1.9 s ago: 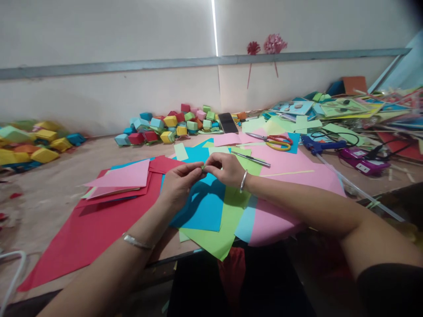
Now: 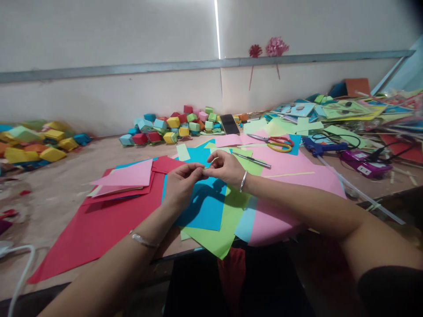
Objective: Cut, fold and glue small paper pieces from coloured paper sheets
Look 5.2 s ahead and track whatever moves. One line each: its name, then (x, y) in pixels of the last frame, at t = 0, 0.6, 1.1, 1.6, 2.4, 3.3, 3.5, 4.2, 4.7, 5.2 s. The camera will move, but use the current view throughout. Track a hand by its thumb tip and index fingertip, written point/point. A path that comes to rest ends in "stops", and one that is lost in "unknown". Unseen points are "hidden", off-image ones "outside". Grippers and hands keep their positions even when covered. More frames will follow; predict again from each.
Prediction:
small accordion-folded green paper piece: hidden hidden hidden hidden (203, 178) (200, 180) (200, 180) (200, 180) (200, 179) (201, 168)
pale green rectangular paper: (219, 151) (219, 151) (219, 151) (219, 151) (219, 151) (219, 151) (219, 151) (222, 157) (217, 146) (196, 159)
left hand: (206, 167)/(202, 167) (210, 173)/(202, 171) (212, 162)/(205, 177) (212, 167)/(204, 184) (208, 167)/(196, 186) (164, 154)/(169, 173) (164, 154)/(168, 172) (149, 151)/(161, 167) (198, 181)/(198, 176) (179, 152)/(173, 146)
right hand: (201, 172)/(209, 167) (204, 179)/(210, 178) (200, 176)/(212, 177) (204, 180)/(213, 186) (201, 180)/(212, 179) (235, 128)/(229, 127) (234, 128)/(227, 128) (222, 168)/(223, 173) (227, 145)/(219, 141) (220, 153)/(215, 145)

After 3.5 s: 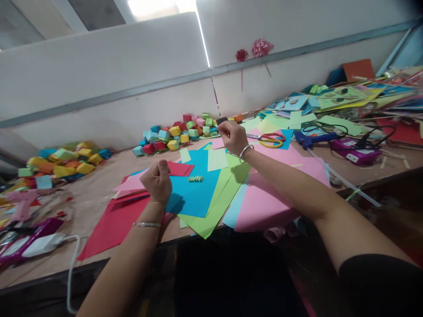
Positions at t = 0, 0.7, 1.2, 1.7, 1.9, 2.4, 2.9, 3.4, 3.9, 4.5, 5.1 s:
small accordion-folded green paper piece: (196, 179) (196, 179) (198, 178) (200, 168) (200, 165) (201, 158) stops
pale green rectangular paper: (217, 159) (215, 157) (210, 148) (189, 161) (191, 165) (204, 180) (205, 181) (206, 181) (207, 181) (208, 180) (202, 182)
left hand: (163, 159)/(169, 174) (151, 158)/(163, 170) (196, 180)/(196, 175) (175, 156)/(173, 152) (181, 164)/(177, 157) (189, 180)/(189, 178) (189, 181)/(198, 179) (191, 181)/(198, 181) (193, 180)/(196, 183) (204, 181)/(204, 181) (196, 188)/(189, 189)
right hand: (222, 131)/(217, 131) (217, 167)/(219, 171) (219, 146)/(212, 143) (207, 154)/(205, 148) (204, 150)/(203, 150) (217, 172)/(212, 168) (219, 168)/(218, 172) (219, 170)/(218, 172) (222, 173)/(222, 174) (212, 175)/(216, 178) (217, 174)/(219, 178)

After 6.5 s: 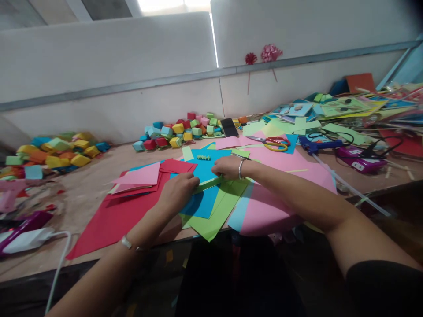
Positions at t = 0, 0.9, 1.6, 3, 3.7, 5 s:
pale green rectangular paper: (209, 183) (209, 179) (208, 179) (209, 170) (209, 177) (213, 176)
left hand: (193, 185)/(195, 188) (197, 181)/(199, 183) (207, 179)/(200, 184) (200, 166)/(199, 169) (199, 178)/(196, 180) (198, 179)/(206, 185)
right hand: (225, 174)/(220, 177) (222, 173)/(219, 175) (216, 172)/(217, 174) (220, 165)/(220, 168) (220, 171)/(218, 171) (226, 184)/(227, 190)

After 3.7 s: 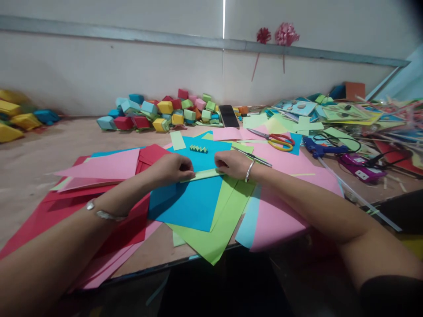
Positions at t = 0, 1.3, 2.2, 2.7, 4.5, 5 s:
pale green rectangular paper: (206, 174) (211, 174) (214, 173) (213, 173) (206, 175) (206, 177)
left hand: (195, 175)/(189, 176) (193, 177)/(202, 184) (183, 177)/(200, 184) (188, 176)/(201, 184) (168, 186)/(178, 191) unknown
right hand: (219, 167)/(217, 167) (227, 185)/(227, 190) (224, 185)/(227, 192) (224, 180)/(227, 189) (231, 182)/(233, 191) (231, 181)/(231, 190)

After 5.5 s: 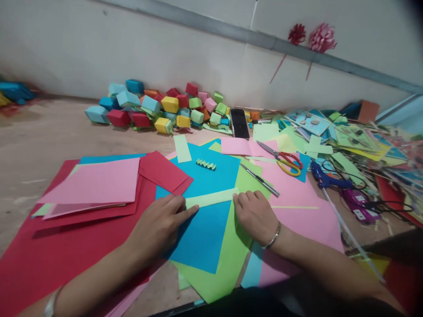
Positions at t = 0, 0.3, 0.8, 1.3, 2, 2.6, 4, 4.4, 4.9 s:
left hand: (185, 213)/(198, 208) (185, 216)/(198, 210) (187, 216)/(199, 209) (179, 216)/(195, 206) (192, 195)/(199, 196) (199, 196)/(197, 203) (203, 193)/(197, 200) (203, 193)/(198, 199) (205, 199)/(211, 199)
right hand: (237, 202)/(237, 205) (221, 212)/(216, 202) (247, 189)/(243, 191) (233, 194)/(232, 202) (232, 194)/(233, 202) (222, 198)/(230, 200) (226, 196)/(230, 198) (228, 191)/(227, 195) (232, 206)/(233, 213)

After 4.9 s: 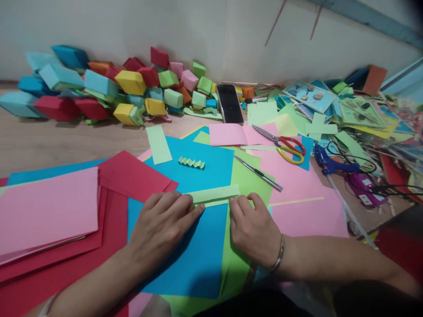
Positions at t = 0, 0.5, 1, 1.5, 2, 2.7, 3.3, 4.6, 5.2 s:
pale green rectangular paper: (208, 196) (205, 198) (205, 199) (203, 198) (215, 208) (206, 200) (210, 200) stops
left hand: (194, 210)/(202, 206) (177, 220)/(186, 212) (164, 223)/(165, 235) (198, 215)/(201, 204) (209, 238)/(209, 217) (179, 212)/(189, 213) (185, 212)/(192, 212) (196, 202)/(188, 207) (193, 201)/(185, 207)
right hand: (229, 211)/(232, 217) (234, 211)/(238, 218) (234, 211)/(238, 219) (229, 197)/(219, 191) (219, 218)/(218, 218) (227, 190)/(223, 190) (227, 196)/(230, 202) (226, 196)/(232, 197) (227, 194)/(232, 194)

